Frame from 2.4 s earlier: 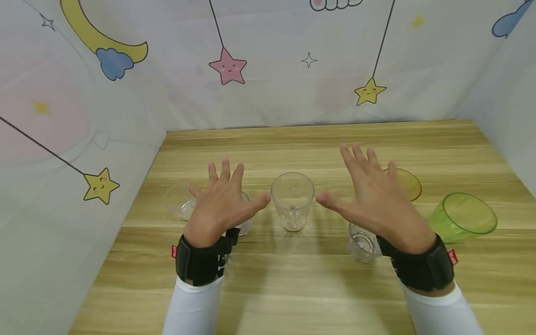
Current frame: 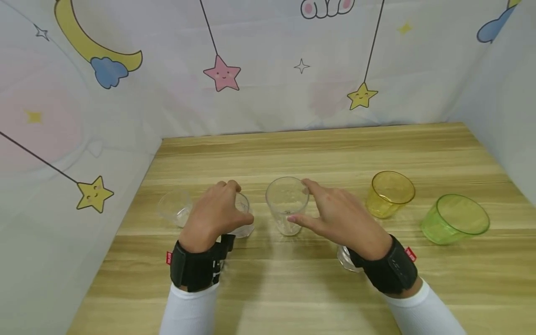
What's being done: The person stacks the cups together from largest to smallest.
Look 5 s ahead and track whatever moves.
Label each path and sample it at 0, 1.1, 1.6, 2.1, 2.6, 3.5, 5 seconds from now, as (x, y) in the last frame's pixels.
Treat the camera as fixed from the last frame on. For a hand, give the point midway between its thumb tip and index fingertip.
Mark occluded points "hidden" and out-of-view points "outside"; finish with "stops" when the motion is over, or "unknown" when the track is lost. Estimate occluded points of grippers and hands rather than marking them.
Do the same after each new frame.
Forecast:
clear plastic cup: (235, 215) (241, 201) (241, 194) (240, 189) (243, 184) (258, 178) (290, 190)
left hand: (240, 205) (245, 191) (246, 183) (242, 174) (242, 170) (255, 166) (293, 183)

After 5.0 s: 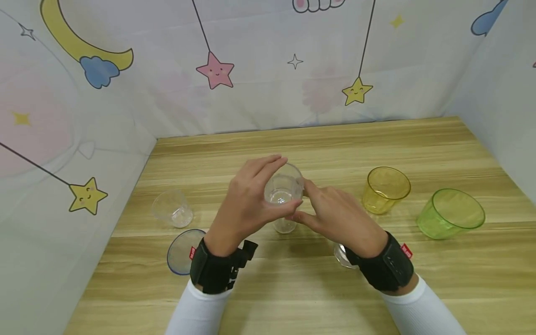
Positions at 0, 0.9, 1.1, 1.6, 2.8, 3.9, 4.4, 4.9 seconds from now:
clear plastic cup: (348, 251) (348, 251) (348, 251) (348, 251) (348, 251) (348, 245) (348, 241) (343, 227)
left hand: (286, 181) (288, 182) (289, 183) (287, 184) (282, 187) (279, 191) stops
right hand: (286, 199) (288, 200) (289, 199) (298, 203) (318, 222) (330, 235) (332, 229) (328, 213)

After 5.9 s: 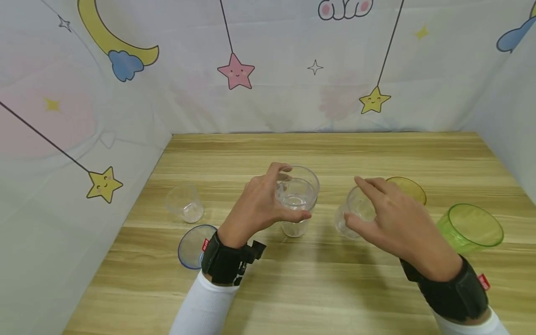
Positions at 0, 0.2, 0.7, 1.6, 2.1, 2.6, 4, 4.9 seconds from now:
clear plastic cup: (360, 211) (359, 209) (356, 203) (353, 194) (352, 188) (350, 184) (335, 174) (329, 171)
right hand: (345, 196) (347, 193) (346, 186) (344, 178) (346, 172) (349, 167) (331, 156) (327, 153)

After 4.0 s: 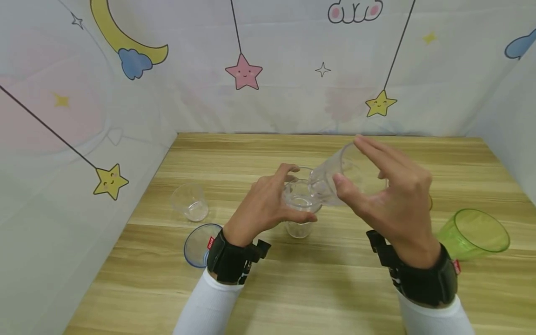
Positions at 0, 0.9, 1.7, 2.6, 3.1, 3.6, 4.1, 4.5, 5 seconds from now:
clear plastic cup: (347, 176) (341, 173) (319, 177) (307, 178) stops
left hand: (302, 194) (301, 194) (301, 195) (300, 193) (301, 191) (302, 180) (303, 182) stops
right hand: (342, 158) (339, 155) (310, 162) (294, 172) (291, 176) (292, 176) (302, 174) (310, 176) (316, 179)

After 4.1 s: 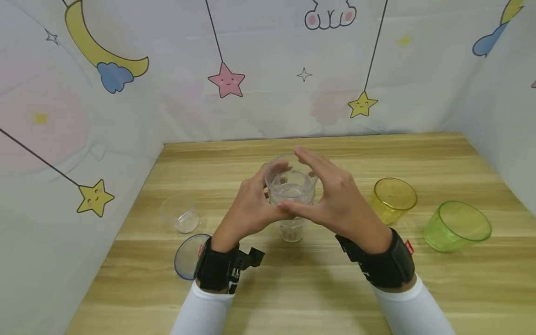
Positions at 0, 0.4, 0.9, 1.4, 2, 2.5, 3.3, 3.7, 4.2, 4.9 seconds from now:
right hand: (284, 178) (293, 179) (299, 182) (300, 186) (312, 185) (317, 184) unknown

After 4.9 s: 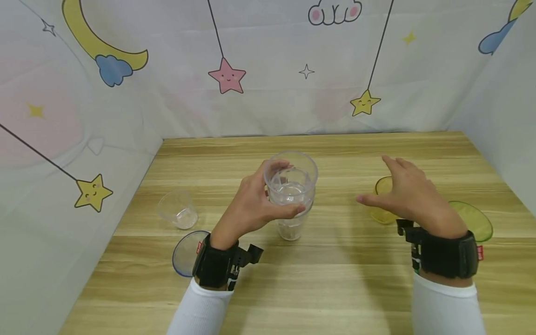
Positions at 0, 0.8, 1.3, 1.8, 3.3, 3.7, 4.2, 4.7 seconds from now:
yellow plastic cup: (389, 200) (389, 200) (389, 200) (391, 198) (377, 176) (373, 173) (369, 173) (366, 167)
right hand: (363, 175) (369, 179) (371, 185) (374, 185) (366, 160) (362, 156) (357, 156) (356, 152)

